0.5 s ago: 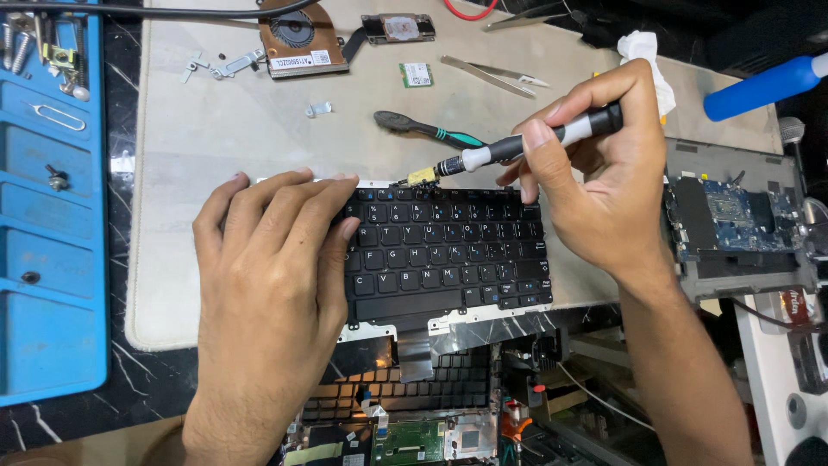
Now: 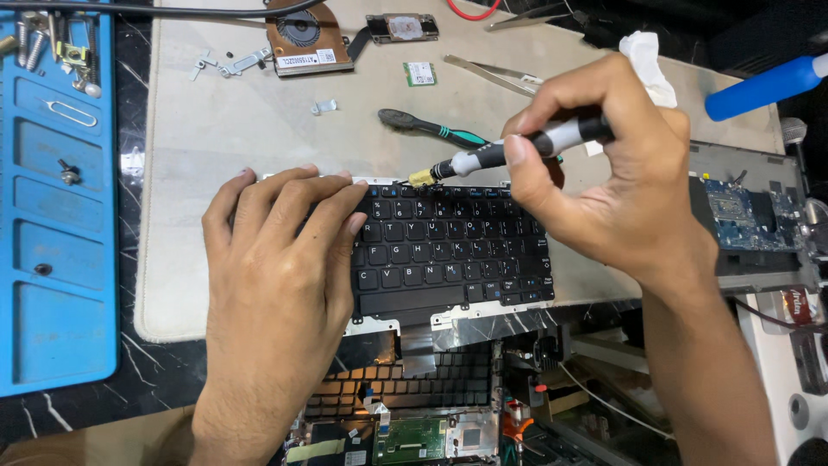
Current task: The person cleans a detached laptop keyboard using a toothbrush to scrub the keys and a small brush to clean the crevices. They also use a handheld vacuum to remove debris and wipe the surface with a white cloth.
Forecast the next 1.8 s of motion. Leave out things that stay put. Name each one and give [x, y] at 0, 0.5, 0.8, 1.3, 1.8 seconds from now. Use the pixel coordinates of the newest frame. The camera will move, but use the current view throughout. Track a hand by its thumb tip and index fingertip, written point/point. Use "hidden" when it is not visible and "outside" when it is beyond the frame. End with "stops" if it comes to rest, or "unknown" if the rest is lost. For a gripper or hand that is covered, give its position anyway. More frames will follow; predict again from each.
black and silver precision screwdriver: [507, 151] [467, 121] stops
left hand: [353, 216]/[362, 190] [358, 219]/[361, 190] [356, 219]/[360, 191] [358, 221]/[363, 190] [405, 248]/[386, 198]
right hand: [509, 133]/[535, 121] [465, 100]/[435, 83] [447, 91]/[438, 80] [481, 134]/[442, 88] [492, 130]/[450, 80]

